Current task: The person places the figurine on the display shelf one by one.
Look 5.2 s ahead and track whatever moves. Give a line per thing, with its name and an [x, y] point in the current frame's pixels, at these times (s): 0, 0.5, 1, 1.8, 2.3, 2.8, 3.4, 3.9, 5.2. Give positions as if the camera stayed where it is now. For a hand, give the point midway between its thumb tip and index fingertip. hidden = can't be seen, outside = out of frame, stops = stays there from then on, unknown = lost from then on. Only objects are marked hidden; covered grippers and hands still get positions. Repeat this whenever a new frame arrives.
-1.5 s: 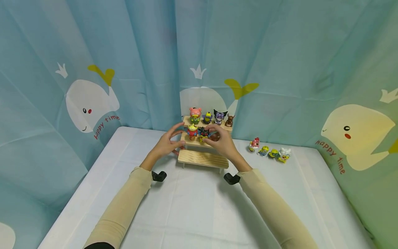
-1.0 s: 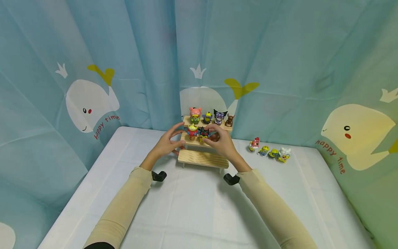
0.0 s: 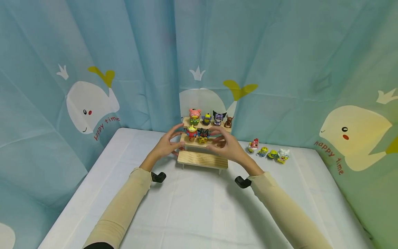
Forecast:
right hand: [216, 138] [233, 142] [254, 145] [296, 150] [299, 151] [294, 152] [290, 153] [290, 154] [296, 154]

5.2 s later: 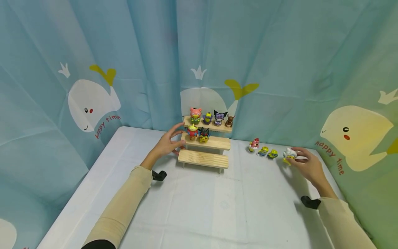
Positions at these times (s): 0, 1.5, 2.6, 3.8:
yellow figurine with white hood: [289, 156] [263, 143] [225, 136] [218, 136]
right hand: [297, 154] [271, 142] [231, 135] [225, 134]

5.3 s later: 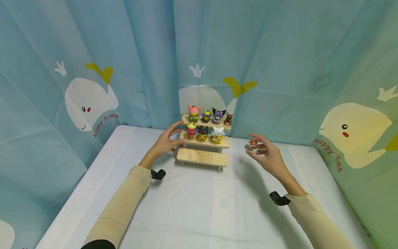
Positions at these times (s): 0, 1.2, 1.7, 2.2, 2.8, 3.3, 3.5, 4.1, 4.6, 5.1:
green alien figurine in dark green outfit: [272, 151] [272, 151] [272, 151] [272, 151] [272, 151] [274, 152] [275, 152] [279, 151] [277, 152] [263, 150]
right hand: [256, 143] [285, 150] [282, 151] [281, 151] [281, 151] [282, 150] [283, 150] [288, 150] [286, 152] [271, 149]

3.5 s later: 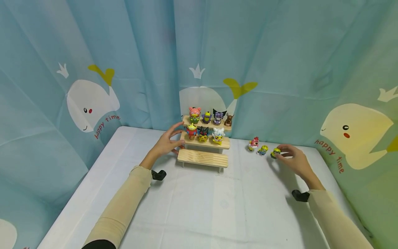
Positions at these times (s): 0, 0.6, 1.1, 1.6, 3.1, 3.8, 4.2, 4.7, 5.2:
green alien figurine in dark green outfit: [275, 153] [280, 152] [278, 153] [263, 150] [195, 151] [190, 152] stops
right hand: [284, 151] [288, 151] [287, 153] [271, 149] [202, 150] [196, 150] stops

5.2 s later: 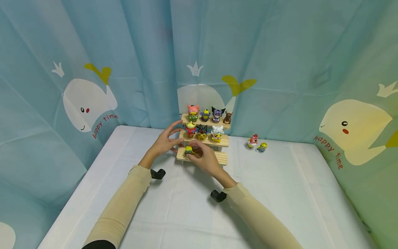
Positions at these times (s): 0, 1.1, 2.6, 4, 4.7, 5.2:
right hand: [195, 150] [237, 157] [275, 144] [271, 145] [271, 146] [275, 145]

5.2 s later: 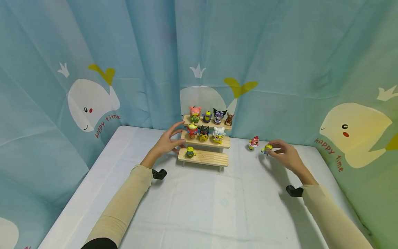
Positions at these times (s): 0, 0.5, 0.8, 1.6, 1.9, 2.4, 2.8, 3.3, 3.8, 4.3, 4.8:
green alien figurine in blue-grey outfit: [267, 149] [269, 147] [264, 148] [236, 149] [224, 150] [210, 152] [204, 153] stops
right hand: [276, 147] [277, 146] [273, 147] [245, 149] [233, 149] [218, 151] [212, 152] [210, 152] [210, 152] [209, 152] [212, 153]

